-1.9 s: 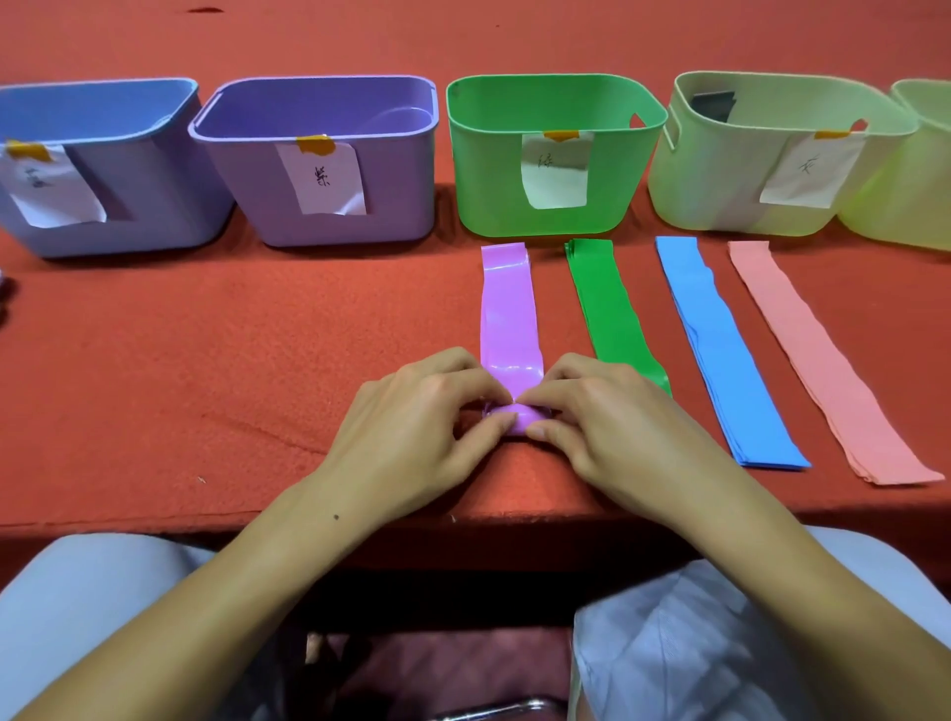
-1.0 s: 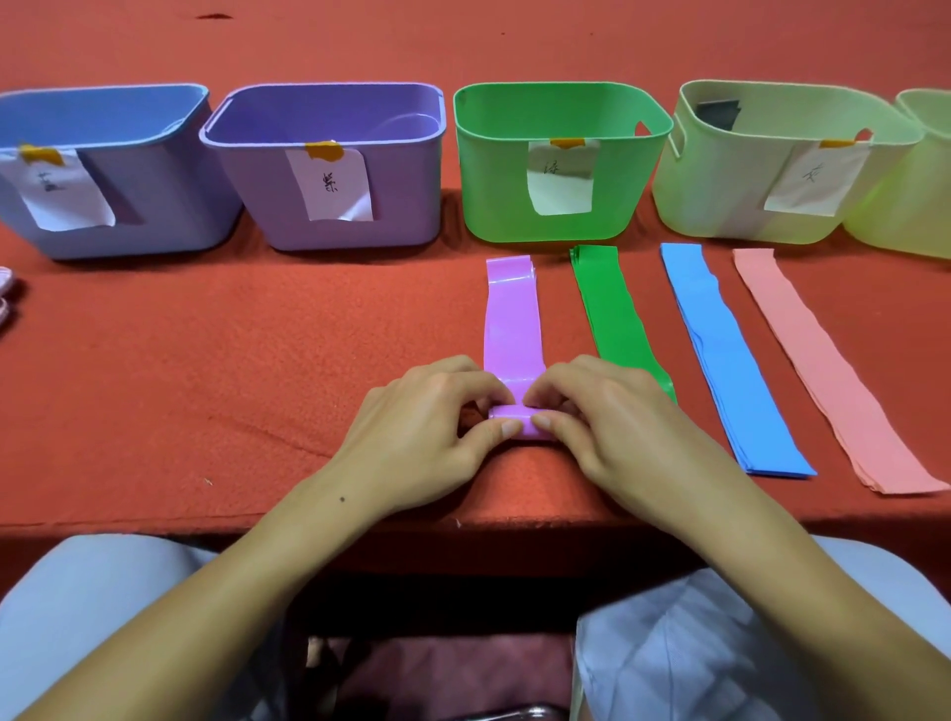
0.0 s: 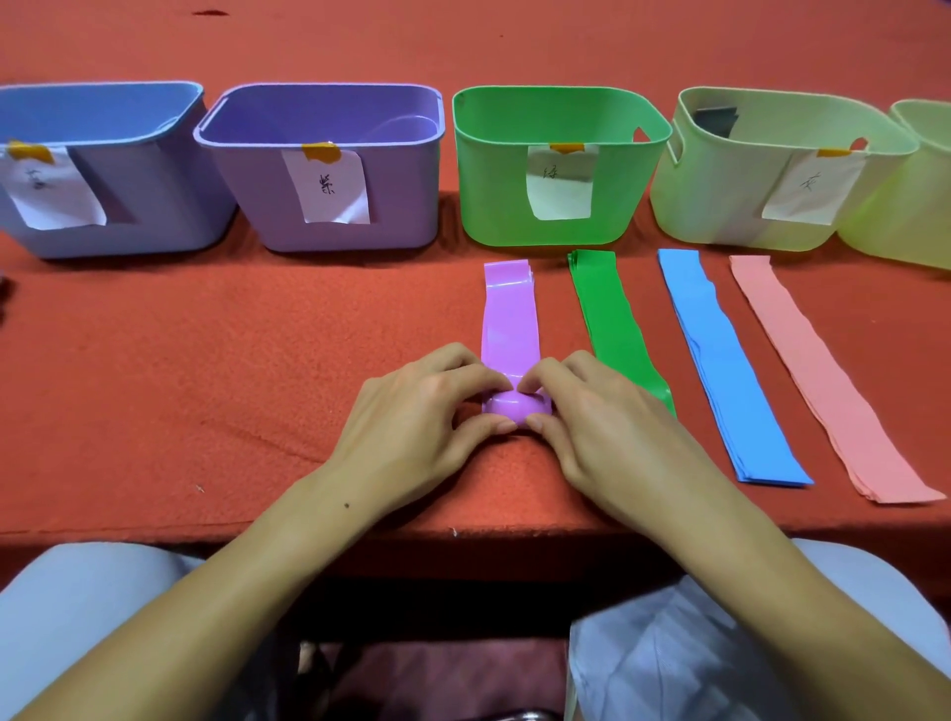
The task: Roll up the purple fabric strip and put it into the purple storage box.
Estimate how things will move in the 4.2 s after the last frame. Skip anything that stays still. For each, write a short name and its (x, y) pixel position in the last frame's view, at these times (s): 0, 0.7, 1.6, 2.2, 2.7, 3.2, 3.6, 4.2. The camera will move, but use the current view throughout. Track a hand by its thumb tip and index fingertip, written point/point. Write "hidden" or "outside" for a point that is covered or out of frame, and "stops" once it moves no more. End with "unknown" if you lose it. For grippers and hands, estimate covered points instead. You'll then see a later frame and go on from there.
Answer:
left hand: (514, 418)/(506, 383) (510, 422)/(502, 381) (516, 426)/(508, 391) (517, 420)/(509, 386) (511, 408)/(512, 374) (513, 292)/(505, 293) (512, 287)/(506, 283) (497, 295)/(496, 285)
right hand: (525, 414)/(525, 385) (521, 423)/(523, 383) (529, 430)/(527, 408) (537, 413)/(529, 392) (513, 436)/(521, 387) (503, 429)/(524, 385) (508, 417)/(530, 389) (510, 413)/(523, 379)

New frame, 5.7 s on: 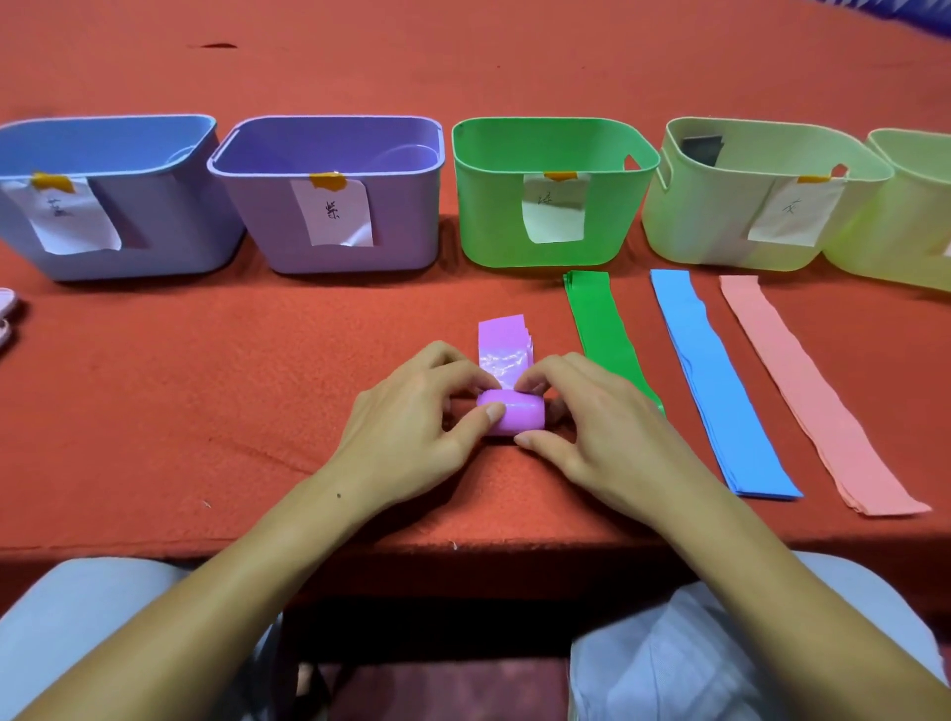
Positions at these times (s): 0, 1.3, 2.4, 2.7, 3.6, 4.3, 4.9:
purple fabric strip: (508, 389) (508, 386) (511, 391) (508, 382) (504, 364) (499, 349) (502, 340)
left hand: (499, 407)/(496, 388) (495, 407)/(499, 374) (503, 402)/(497, 371) (497, 389)/(491, 357) (491, 379)/(493, 337) (492, 380)/(489, 326) (492, 365)/(484, 309)
right hand: (515, 442)/(523, 395) (515, 430)/(517, 375) (517, 431)/(521, 367) (518, 410)/(511, 359) (506, 395)/(511, 345) (508, 355)/(502, 315) (503, 369)/(500, 312)

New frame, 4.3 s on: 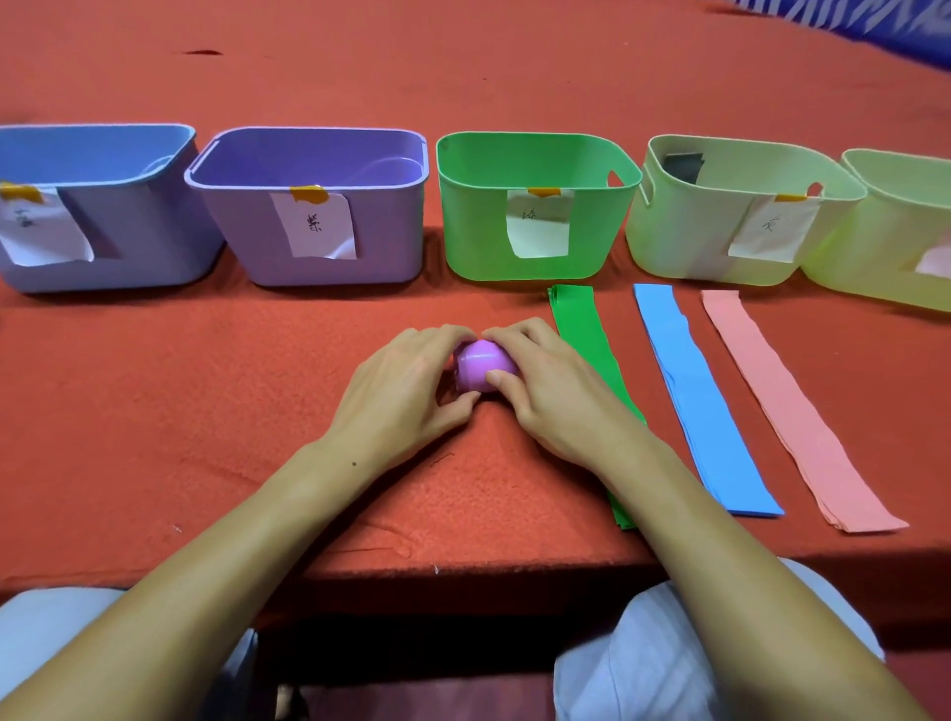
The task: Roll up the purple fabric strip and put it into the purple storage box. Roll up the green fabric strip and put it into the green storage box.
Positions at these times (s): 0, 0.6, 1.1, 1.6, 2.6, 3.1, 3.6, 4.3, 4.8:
purple fabric strip: (483, 366) (486, 356) (437, 357) (373, 235) (369, 172) hidden hidden hidden hidden
green fabric strip: (606, 370) (606, 370) (606, 370) (606, 370) (606, 370) (606, 370) (606, 370) (623, 410) (614, 415)
left hand: (475, 397)/(472, 342) (476, 381)/(468, 324) (423, 375)/(418, 320) (360, 270)/(350, 196) (346, 178)/(364, 165) (432, 171)/(443, 156) (628, 416)/(630, 405) (654, 506)/(639, 490) (618, 516)/(614, 499)
right hand: (492, 372)/(486, 331) (487, 386)/(484, 328) (442, 396)/(449, 333) (387, 252)/(388, 203) (379, 174)/(375, 161) (493, 171)/(484, 167) (665, 399)/(652, 386) (666, 536)/(668, 505) (645, 523)/(630, 511)

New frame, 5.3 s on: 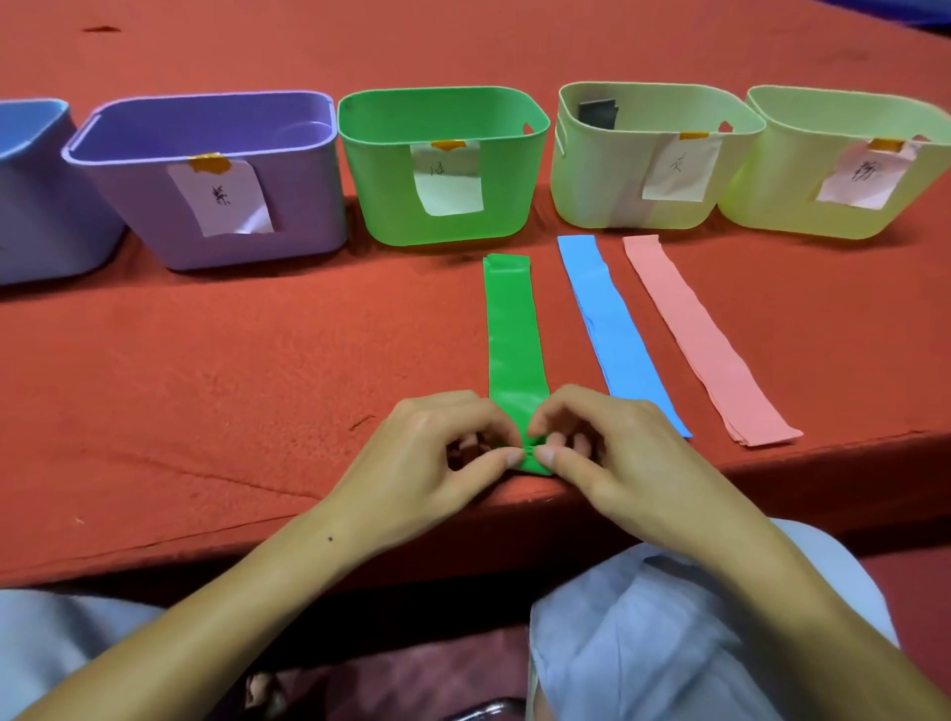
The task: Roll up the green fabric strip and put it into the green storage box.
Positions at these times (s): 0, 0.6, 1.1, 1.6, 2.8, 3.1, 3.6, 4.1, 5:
left hand: (513, 455)/(512, 450) (514, 444)/(512, 449) (513, 440)/(511, 431) (514, 447)/(509, 439) (512, 435)/(506, 413) (511, 427)/(509, 412) (509, 428)/(506, 410) (511, 428)/(507, 412) (511, 435)/(509, 403)
right hand: (544, 451)/(540, 446) (533, 449)/(537, 449) (528, 457)/(526, 453) (532, 444)/(538, 432) (534, 436)/(533, 421) (534, 446)/(528, 419) (538, 429)/(538, 416) (532, 448)/(535, 416) (541, 422)/(530, 418)

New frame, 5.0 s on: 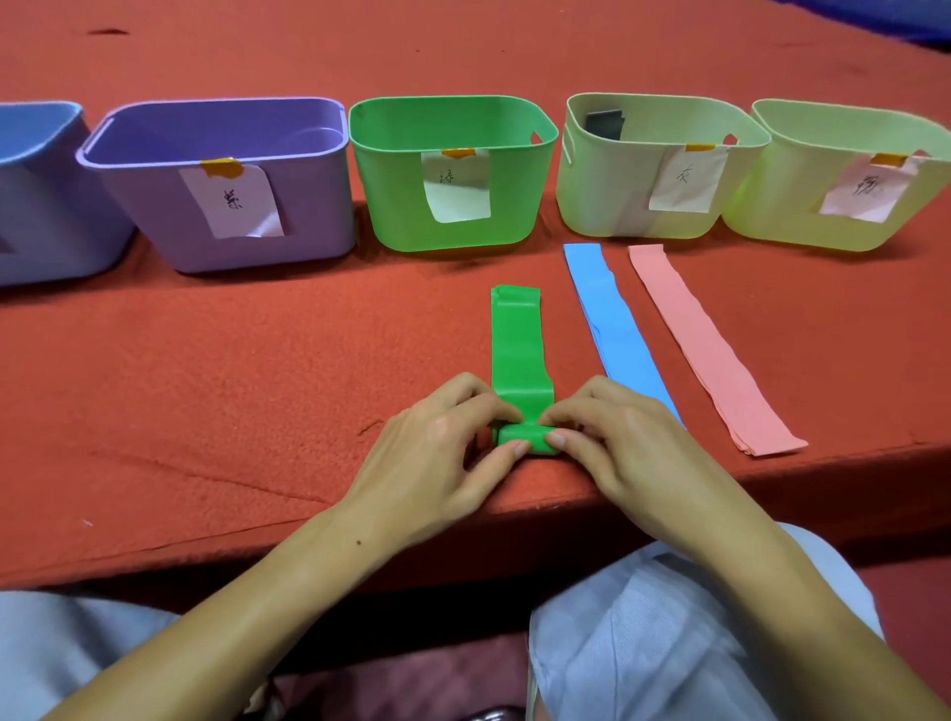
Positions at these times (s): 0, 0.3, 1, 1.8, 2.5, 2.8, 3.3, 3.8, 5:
green fabric strip: (522, 378) (522, 379) (521, 371) (520, 368) (519, 360) (518, 356) stops
left hand: (521, 442)/(519, 410) (524, 445)/(520, 422) (527, 443)/(512, 407) (518, 420)/(512, 397) (519, 415)/(508, 371) (516, 404)/(507, 377) (505, 339)/(489, 352) (528, 292)/(519, 286) (504, 394)/(512, 375)
right hand: (551, 430)/(539, 425) (552, 430)/(546, 418) (533, 437)/(535, 409) (532, 423)/(535, 395) (531, 405)/(530, 377) (531, 393)/(530, 372) (514, 403)/(524, 366) (509, 391)/(522, 358) (515, 394)/(520, 361)

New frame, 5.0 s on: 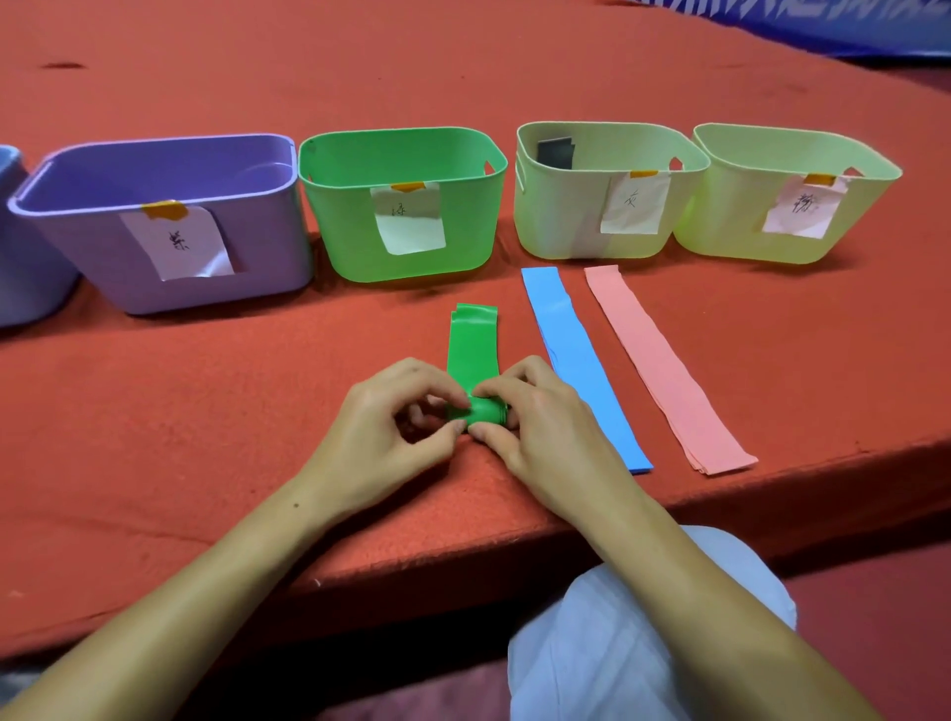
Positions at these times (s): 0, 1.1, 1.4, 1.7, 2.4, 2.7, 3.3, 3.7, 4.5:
green fabric strip: (474, 379) (472, 388) (471, 387) (470, 393) stops
left hand: (459, 426)/(465, 406) (462, 419)/(465, 401) (467, 432)/(466, 396) (467, 428)/(466, 401) (472, 429)/(464, 400) (470, 416)/(458, 396) (468, 434)/(466, 395) (462, 414)/(456, 391) (460, 418)/(457, 386)
right hand: (471, 424)/(475, 391) (487, 429)/(486, 401) (487, 415)/(484, 392) (491, 416)/(484, 391) (490, 421)/(484, 397) (488, 424)/(480, 390) (489, 420)/(477, 387) (483, 418)/(478, 375) (479, 404)/(474, 381)

